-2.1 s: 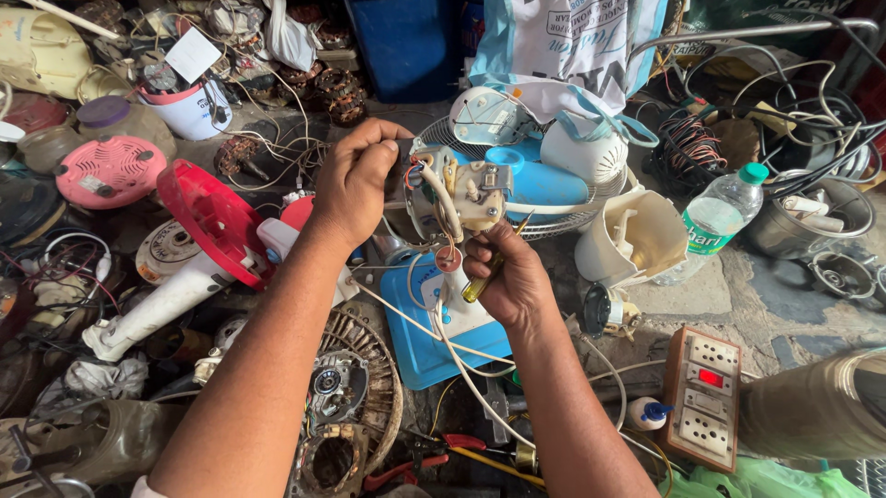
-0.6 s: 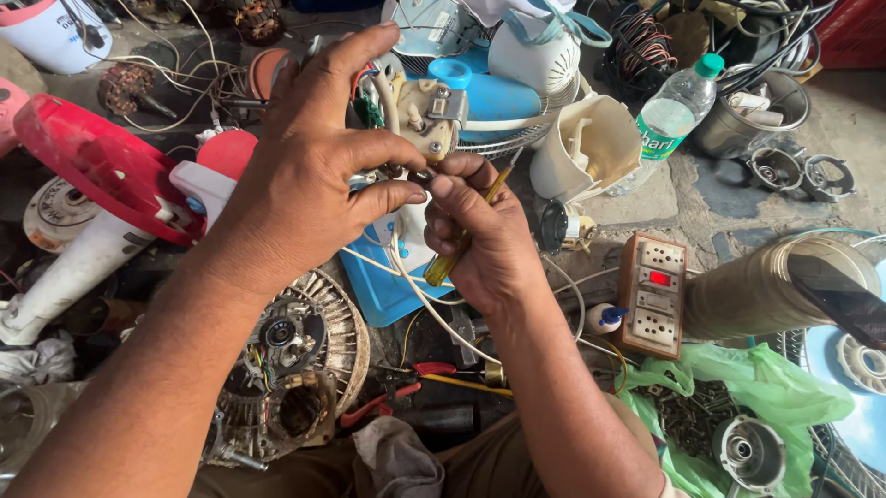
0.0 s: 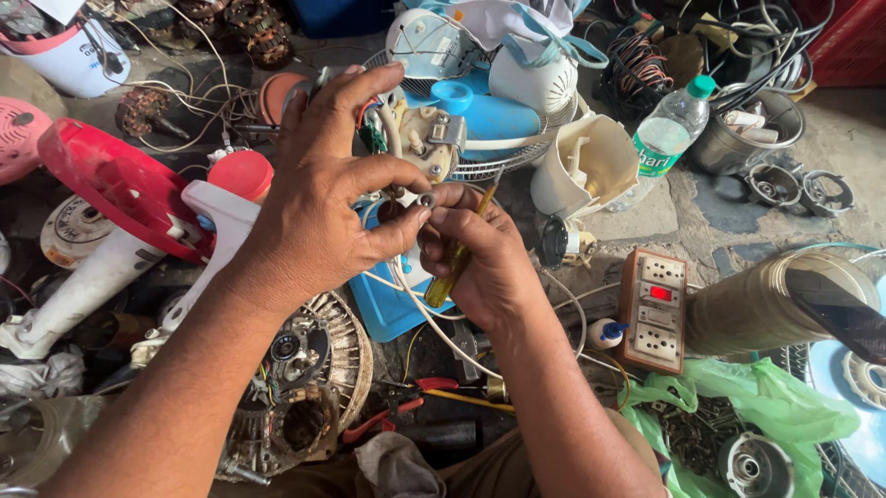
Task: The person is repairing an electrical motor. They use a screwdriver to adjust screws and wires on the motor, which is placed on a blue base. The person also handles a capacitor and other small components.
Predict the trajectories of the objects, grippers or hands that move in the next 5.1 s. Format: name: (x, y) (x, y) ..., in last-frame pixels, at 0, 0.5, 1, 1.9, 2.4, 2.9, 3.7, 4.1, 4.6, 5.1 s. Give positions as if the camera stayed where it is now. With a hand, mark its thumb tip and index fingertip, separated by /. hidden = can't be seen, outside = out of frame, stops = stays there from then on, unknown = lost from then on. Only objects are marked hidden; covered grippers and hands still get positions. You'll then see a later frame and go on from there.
table fan with exposed motor and blue base: (401, 138) (404, 130) (402, 122) stops
yellow-handled screwdriver: (455, 259) (461, 254) (425, 231) (455, 232) (451, 222) (455, 208) (452, 229) (456, 226) (461, 222) (457, 213)
left hand: (422, 215)/(416, 191) (428, 209)/(423, 176) (421, 170)/(405, 146) (426, 153)/(436, 108) (429, 160)/(440, 111) (431, 144)/(442, 102) (432, 142)/(442, 93) (436, 156)/(446, 109) (432, 150)/(443, 104) (436, 135)/(450, 94)
right hand: (443, 213)/(438, 203) (456, 186)/(448, 200) (431, 160)/(419, 167) (463, 173)/(459, 167) (471, 137)/(453, 141) (444, 137)/(433, 143) (456, 151)/(451, 155) (457, 156)/(450, 143) (453, 162)/(449, 161) (452, 152)/(447, 153)

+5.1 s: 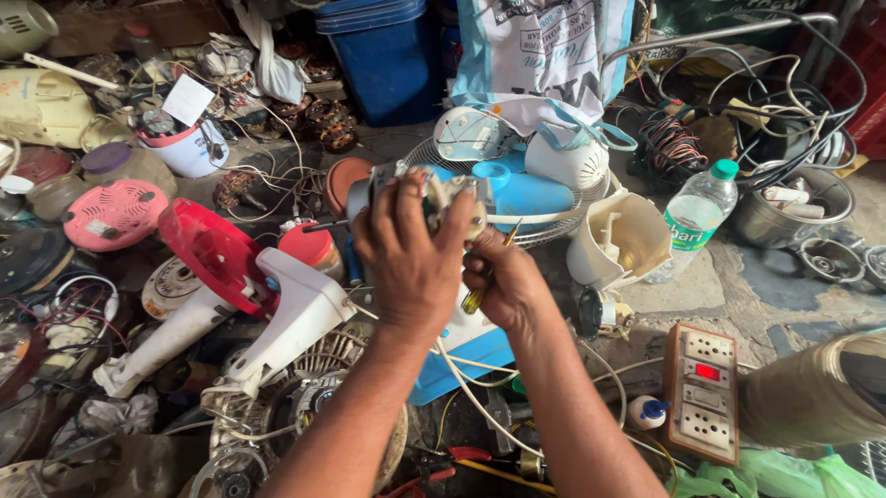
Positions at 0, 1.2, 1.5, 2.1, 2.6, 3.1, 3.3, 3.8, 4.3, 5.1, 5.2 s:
table fan with exposed motor and blue base: (432, 205) (432, 183) (441, 192) (439, 171) (441, 188) (438, 204) (436, 204) (438, 219) (463, 185) (449, 203) (449, 210)
yellow-handled screwdriver: (480, 285) (474, 279) (481, 285) (503, 217) (478, 273) (479, 297) (476, 296) (469, 311) (473, 267) (463, 290) (458, 300)
left hand: (455, 219)/(465, 188) (456, 219)/(456, 167) (464, 225)/(471, 182) (457, 186)/(457, 152) (465, 219)/(465, 173) (463, 232)/(470, 193) (461, 232)/(468, 192) (458, 253)/(465, 219) (475, 219)/(475, 144) (420, 210)/(441, 157) (411, 218)/(433, 173)
right hand: (476, 230)/(471, 230) (468, 227)/(465, 216) (473, 231)/(471, 223) (473, 199)/(464, 194) (479, 216)/(470, 214) (472, 243)/(467, 235) (472, 241)/(467, 234) (467, 256)/(466, 252) (480, 216)/(473, 205) (470, 234)/(467, 227) (467, 242)/(462, 237)

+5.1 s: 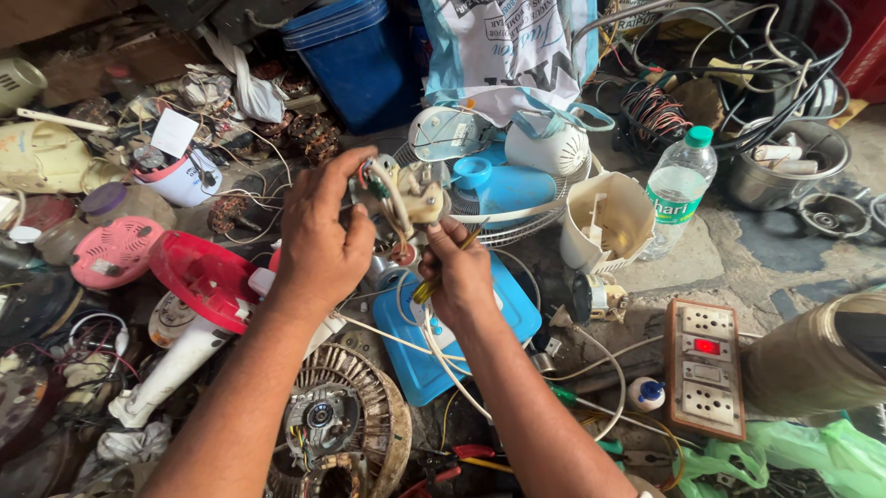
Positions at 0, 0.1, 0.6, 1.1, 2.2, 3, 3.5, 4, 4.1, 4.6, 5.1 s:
table fan with exposed motor and blue base: (399, 196) (398, 204) (385, 214) (382, 204) (394, 204) (392, 209) (393, 206) (391, 209) (392, 209) (395, 212) (363, 168)
yellow-handled screwdriver: (432, 282) (427, 292) (431, 302) (439, 299) (433, 304) (430, 290) (432, 284) hidden hidden hidden (426, 231)
left hand: (360, 207)/(368, 151) (351, 216)/(361, 169) (375, 283)/(320, 191) (403, 234)/(333, 185) (393, 231)/(351, 187) (389, 227)/(350, 188) (388, 224)/(351, 186) (381, 224)/(345, 189) (381, 225)/(346, 191) (389, 231)/(346, 193) (387, 204)/(318, 130)
right hand: (432, 225)/(430, 218) (429, 234)/(425, 230) (426, 246)/(429, 239) (437, 250)/(426, 234) (438, 237)/(430, 241) (435, 234)/(423, 235) (441, 238)/(424, 233) (429, 236)/(412, 230) (432, 231)/(414, 222) (429, 224)/(408, 230) (421, 244)/(423, 223)

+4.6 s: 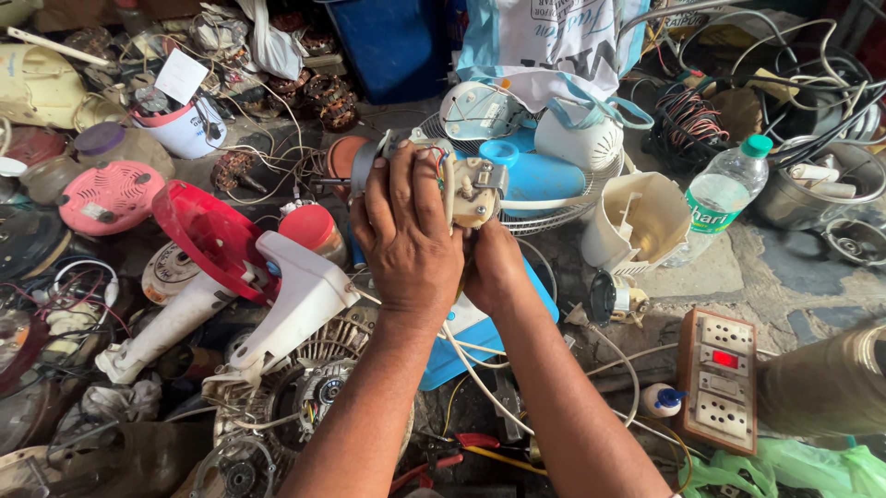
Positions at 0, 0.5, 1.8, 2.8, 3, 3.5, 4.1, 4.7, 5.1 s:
table fan with exposed motor and blue base: (451, 185) (430, 132) (454, 111) (455, 118) (454, 117) (457, 117) (464, 123) stops
yellow-handled screwdriver: hidden (475, 210) (472, 184) (476, 185) (477, 184) (479, 188) stops
left hand: (449, 205)/(423, 156) (445, 175)/(393, 81) (459, 151)/(423, 63) (458, 154)/(428, 69) (458, 155)/(428, 70) (456, 153)/(427, 70) (460, 157)/(434, 77) stops
right hand: (476, 203)/(452, 207) (470, 223)/(470, 201) (466, 196)/(473, 177) (481, 189)/(475, 193) (485, 190)/(479, 194) (483, 190)/(474, 198) (484, 188)/(486, 196) (489, 189)/(474, 205) (484, 193)/(478, 200)

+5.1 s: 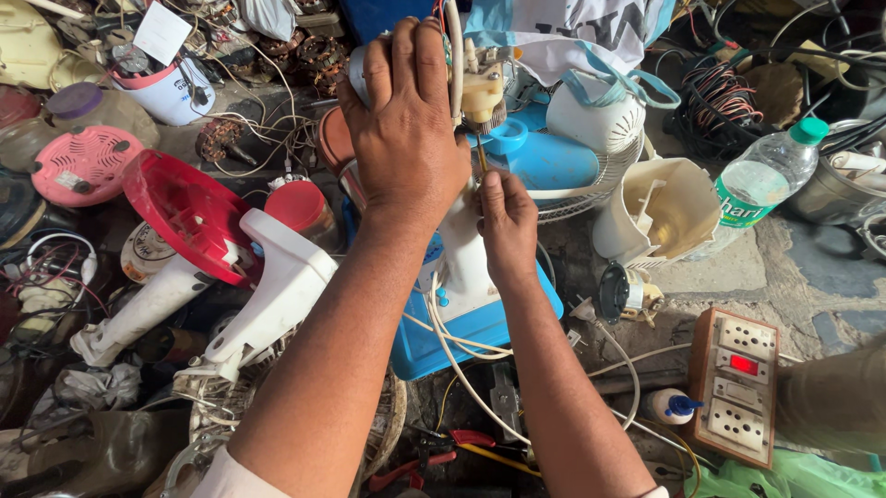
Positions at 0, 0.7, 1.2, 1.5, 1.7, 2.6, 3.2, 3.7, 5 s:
table fan with exposed motor and blue base: (462, 86) (470, 93) (465, 119) (445, 131) (456, 143) (438, 178) (362, 192) (340, 186) (329, 225)
yellow-handled screwdriver: (483, 169) (486, 181) (494, 178) (509, 192) (516, 199) (559, 240) (502, 428) hidden hidden
white power cord with plug: (493, 416) (493, 416) (493, 416) (493, 416) (493, 416) (493, 416) (493, 416) (493, 416) (520, 469)
left hand: (457, 130)/(425, 23) (470, 142)/(430, 32) (438, 19)/(431, 69) (406, 51)/(405, 89) (422, 62)/(418, 98) (369, 89)/(381, 60) (202, 190)/(224, 187) (204, 195)/(219, 180) outside
right hand: (486, 173)/(479, 181) (490, 175)/(477, 189) (492, 176)/(483, 190) (485, 182)/(469, 208) (502, 195)/(493, 209) (522, 220)/(532, 187) (472, 441)/(482, 425) outside/(435, 495) (509, 408)/(537, 393)

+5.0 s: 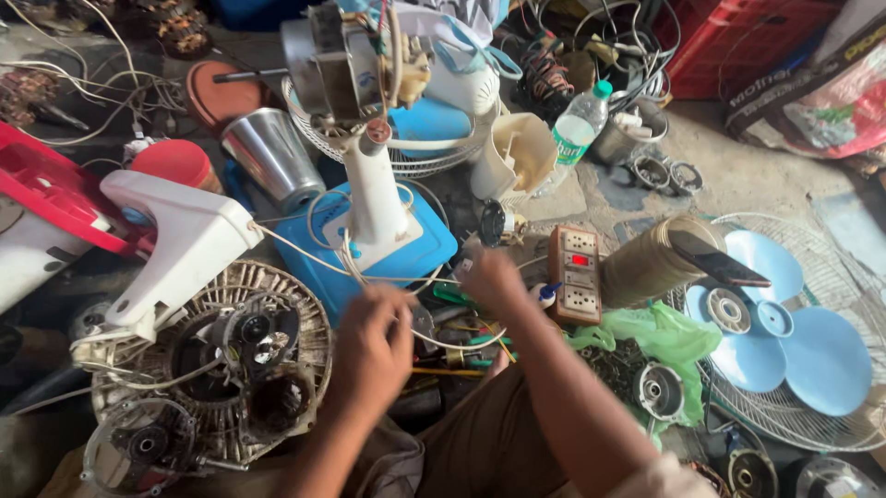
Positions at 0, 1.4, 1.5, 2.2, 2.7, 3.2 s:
white power cord with plug: (450, 344) (486, 322) (485, 326) (480, 339) (454, 316) (450, 316)
left hand: (406, 309)/(407, 304) (398, 400)/(395, 388) (399, 397)/(396, 386) (397, 396)/(395, 384) (345, 321)/(341, 316) (237, 82)/(223, 78)
right hand: (452, 265)/(468, 256) (600, 296)/(616, 292) (590, 293)/(608, 290) (574, 283)/(588, 276) (539, 254)/(549, 244) (463, 276)/(466, 268)

